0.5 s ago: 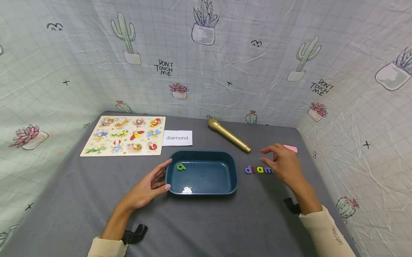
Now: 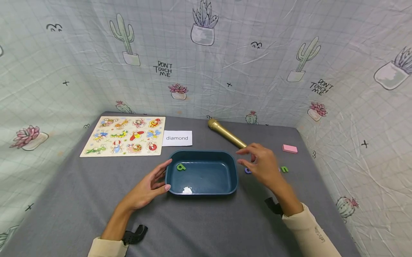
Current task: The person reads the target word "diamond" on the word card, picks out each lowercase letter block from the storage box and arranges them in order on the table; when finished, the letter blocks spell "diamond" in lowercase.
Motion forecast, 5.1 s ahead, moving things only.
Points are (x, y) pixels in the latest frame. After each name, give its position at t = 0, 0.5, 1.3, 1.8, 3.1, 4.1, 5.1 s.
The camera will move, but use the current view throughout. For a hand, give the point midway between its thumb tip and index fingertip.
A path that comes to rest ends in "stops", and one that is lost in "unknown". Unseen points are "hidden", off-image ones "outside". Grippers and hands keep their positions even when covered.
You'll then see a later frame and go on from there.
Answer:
right hand: (237, 158) (213, 164) (184, 167) (178, 168) (180, 175) stops

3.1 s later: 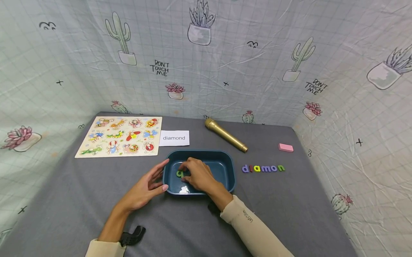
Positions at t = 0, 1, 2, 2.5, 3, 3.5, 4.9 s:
green letter d block: (180, 173) (180, 172) (181, 173) (181, 171) (191, 169) (206, 167) (246, 162)
right hand: (178, 175) (176, 173) (176, 176) (177, 173) (187, 172) (203, 169) (243, 164)

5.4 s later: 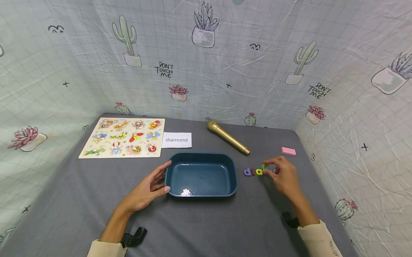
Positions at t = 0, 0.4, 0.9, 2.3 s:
green letter d block: (265, 167) (274, 168) (285, 169) (290, 171)
right hand: (263, 168) (272, 169) (284, 169) (289, 172)

